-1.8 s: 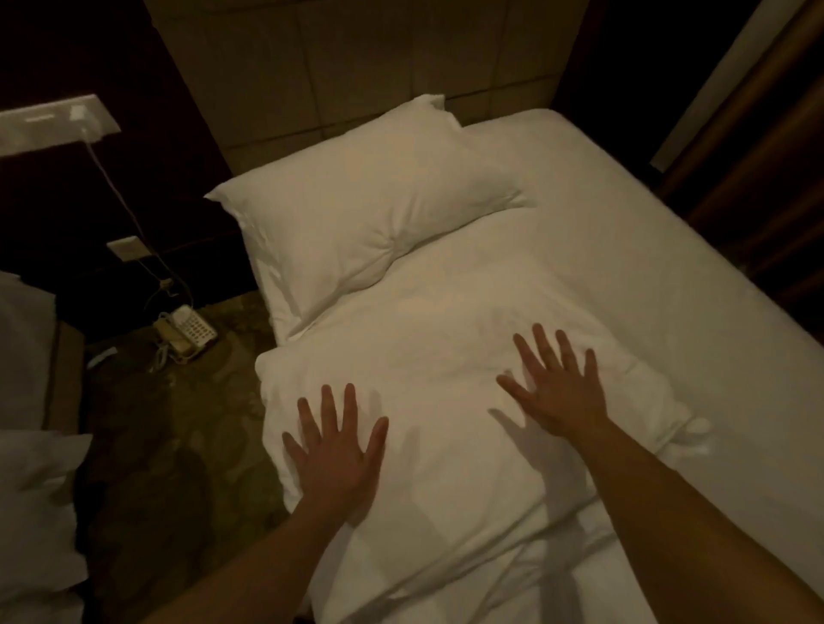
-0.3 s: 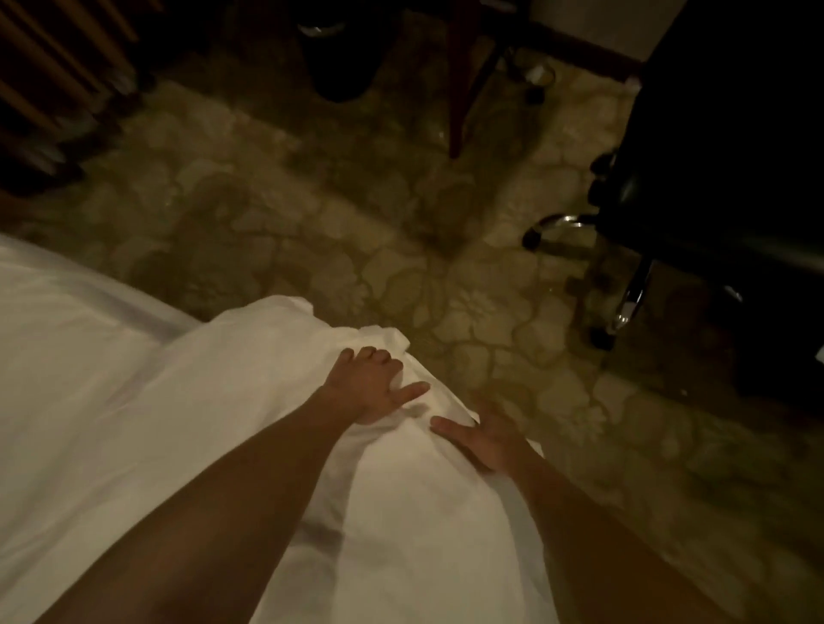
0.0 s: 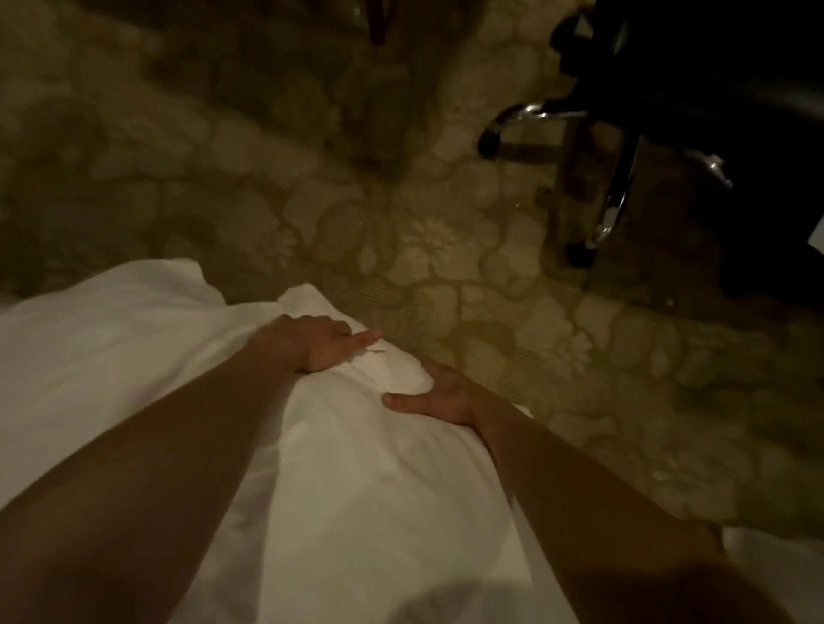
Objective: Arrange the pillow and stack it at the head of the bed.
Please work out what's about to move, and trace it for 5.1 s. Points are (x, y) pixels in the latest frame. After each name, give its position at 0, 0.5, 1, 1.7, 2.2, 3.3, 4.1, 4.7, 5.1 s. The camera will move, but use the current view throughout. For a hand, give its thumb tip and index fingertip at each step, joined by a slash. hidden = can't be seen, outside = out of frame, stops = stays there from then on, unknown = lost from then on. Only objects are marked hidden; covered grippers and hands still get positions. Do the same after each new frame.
white duvet: (335, 476) (321, 479) (256, 608) hidden hidden hidden hidden hidden hidden
left hand: (383, 329)/(350, 333) (377, 356)/(343, 378) (189, 413)/(107, 484) unknown
right hand: (374, 395)/(412, 356) (360, 416)/(391, 399) outside/(366, 465) unknown

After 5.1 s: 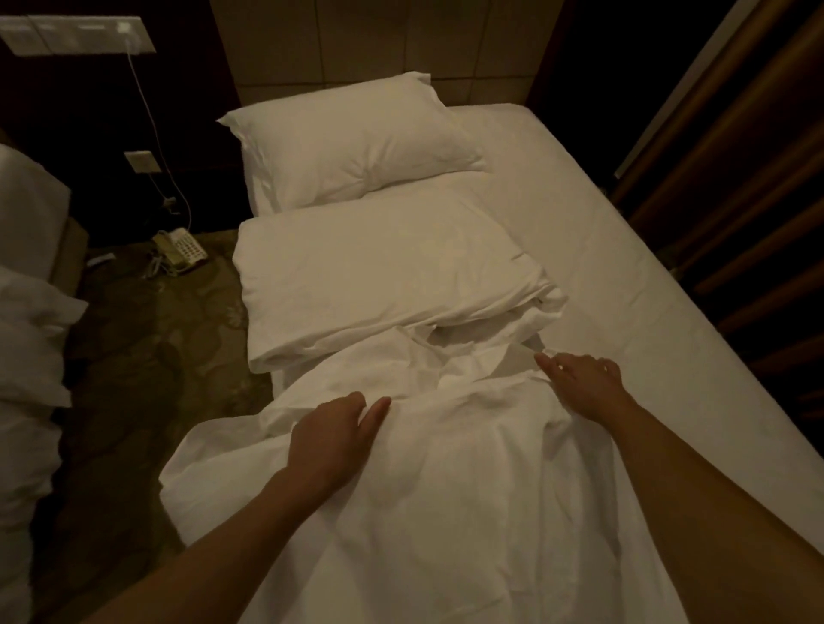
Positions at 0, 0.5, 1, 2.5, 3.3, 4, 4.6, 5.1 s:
white duvet: (425, 412) (400, 391) (410, 395) (448, 397) (373, 286) (358, 270) (404, 332) outside
left hand: (385, 393)/(361, 424) (300, 390)/(286, 423) (338, 414)/(296, 388) (403, 392)/(393, 358) (339, 192)/(318, 206) (345, 212)/(319, 235) (376, 186)/(328, 248) outside
right hand: (541, 352)/(553, 365) (474, 305)/(488, 326) (544, 362)/(573, 382) (446, 393)/(468, 361) (366, 202)/(385, 186) (347, 218)/(375, 221) (399, 235)/(468, 232) outside/(686, 591)

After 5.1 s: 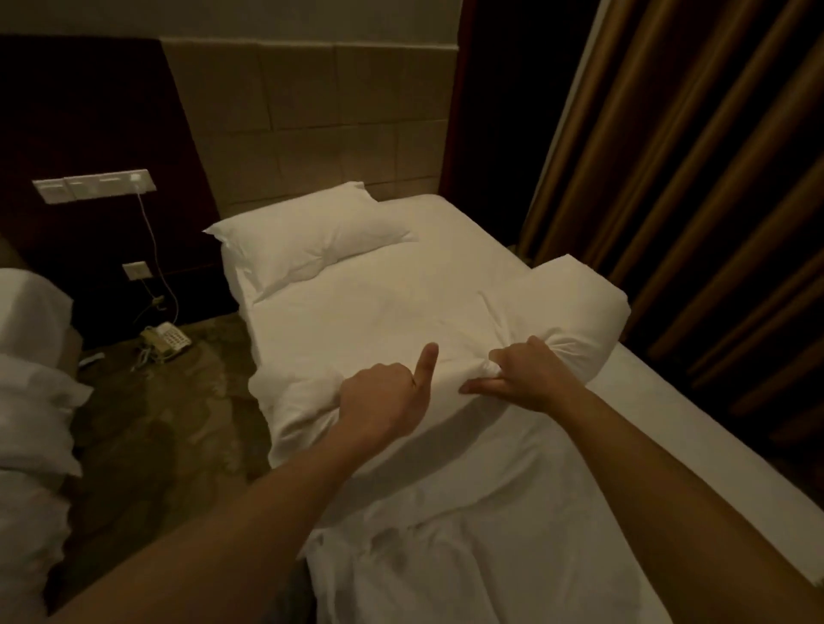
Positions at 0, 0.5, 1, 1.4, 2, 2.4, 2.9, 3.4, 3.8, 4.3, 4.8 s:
white duvet: (463, 437) (467, 501) (459, 492) (460, 492) (450, 421) (454, 436) (482, 435) (561, 532) (537, 543) (517, 507) (489, 517)
left hand: (436, 351)/(401, 404) (459, 515)/(448, 501) (502, 545)/(480, 593) (481, 472)/(477, 442) (528, 377)/(530, 384) (602, 403)/(606, 381) (642, 411)/(606, 398) outside/(796, 538) (673, 594)/(713, 591) (580, 543)/(620, 559) (590, 528)/(635, 522)
right hand: (461, 385)/(493, 377) (489, 513)/(506, 482) (525, 541)/(542, 566) (506, 506)/(515, 531) (464, 412)/(494, 458) (464, 447)/(508, 528) (502, 481)/(493, 524) outside outside (503, 510)/(555, 557) outside

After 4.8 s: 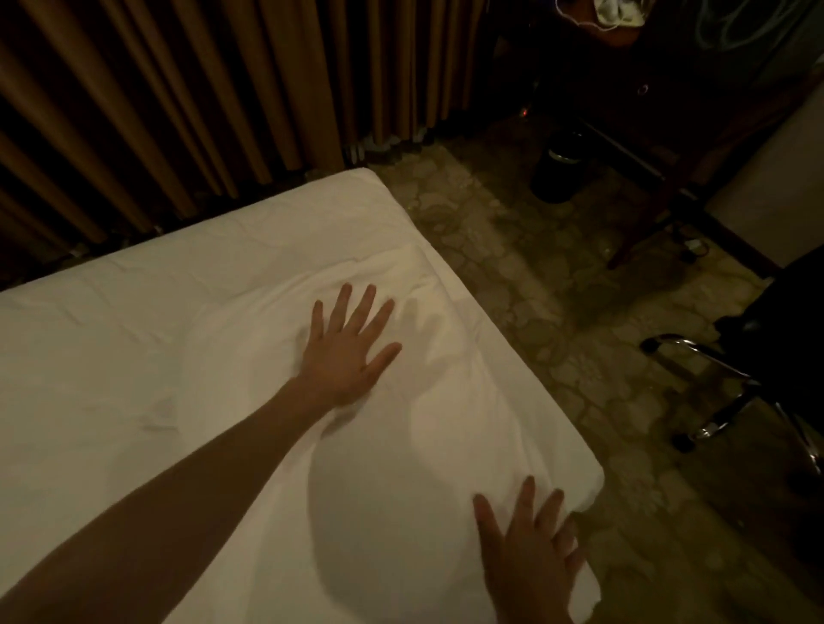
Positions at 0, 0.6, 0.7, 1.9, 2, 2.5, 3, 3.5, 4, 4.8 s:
white duvet: (373, 444) (349, 486) (348, 493) (346, 404) (343, 407) (347, 428) (354, 457) (358, 464) (352, 454) outside
left hand: (391, 340)/(383, 298) (331, 434)/(315, 386) (321, 446)/(301, 397) (257, 339)/(227, 328) (251, 345)/(214, 338) (246, 435)/(196, 439) (257, 481)/(173, 493) (262, 481)/(170, 500) (258, 482)/(191, 504) outside
right hand: (486, 488)/(540, 470) (382, 543)/(422, 479) (410, 551)/(454, 491) (334, 315)/(347, 281) (338, 312)/(355, 280) (388, 384)/(436, 322) (410, 404)/(457, 353) (406, 407)/(455, 370) (404, 415)/(441, 379) outside/(76, 517)

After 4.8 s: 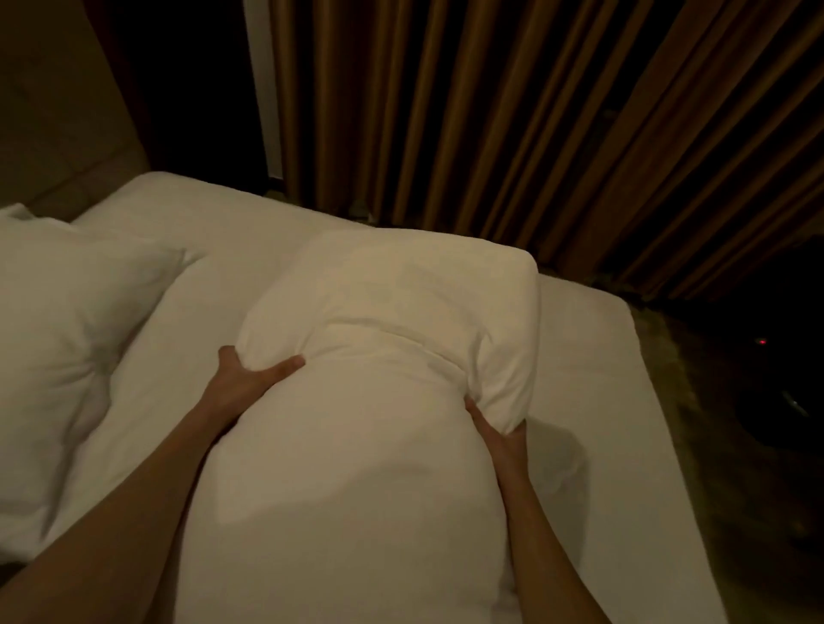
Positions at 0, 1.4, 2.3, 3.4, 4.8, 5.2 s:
white duvet: (367, 418) (212, 332) stops
white pillow: (64, 347) (64, 347) (64, 347) (64, 347) outside (68, 244)
left hand: (304, 350)/(251, 347) (173, 290)/(186, 272) (221, 272)/(230, 256) outside outside outside
right hand: (463, 392)/(505, 397) (165, 317)/(206, 295) (201, 302)/(236, 284) outside/(55, 226) outside outside/(9, 78)

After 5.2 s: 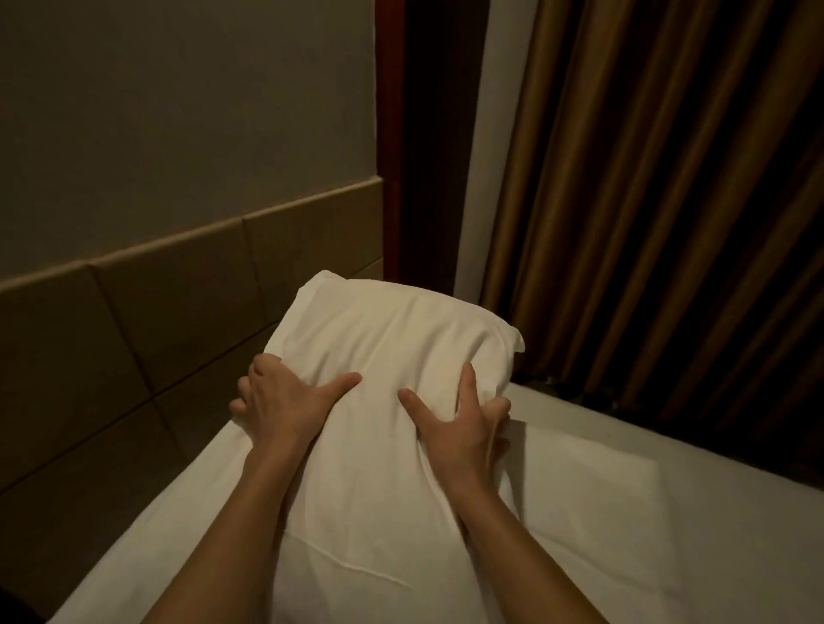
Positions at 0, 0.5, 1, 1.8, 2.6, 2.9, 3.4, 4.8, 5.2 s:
white pillow: (380, 450) (562, 563) (571, 564) (557, 553) (547, 561) (549, 562) (543, 562) (536, 568) (531, 569)
left hand: (356, 369)/(277, 363) (538, 523)/(456, 500) (576, 479)/(553, 429) (507, 488)/(473, 455) (496, 485)/(429, 475) (494, 494)/(425, 482) (493, 505)/(429, 490) (492, 519)/(431, 502) (486, 519)/(426, 512)
right hand: (400, 388)/(468, 361) (609, 560)/(665, 540) (576, 516)/(606, 469) (639, 558)/(680, 546) (640, 552)/(681, 592) (628, 559)/(680, 603) (614, 564)/(672, 609) (607, 571)/(659, 617) (606, 574)/(660, 623)

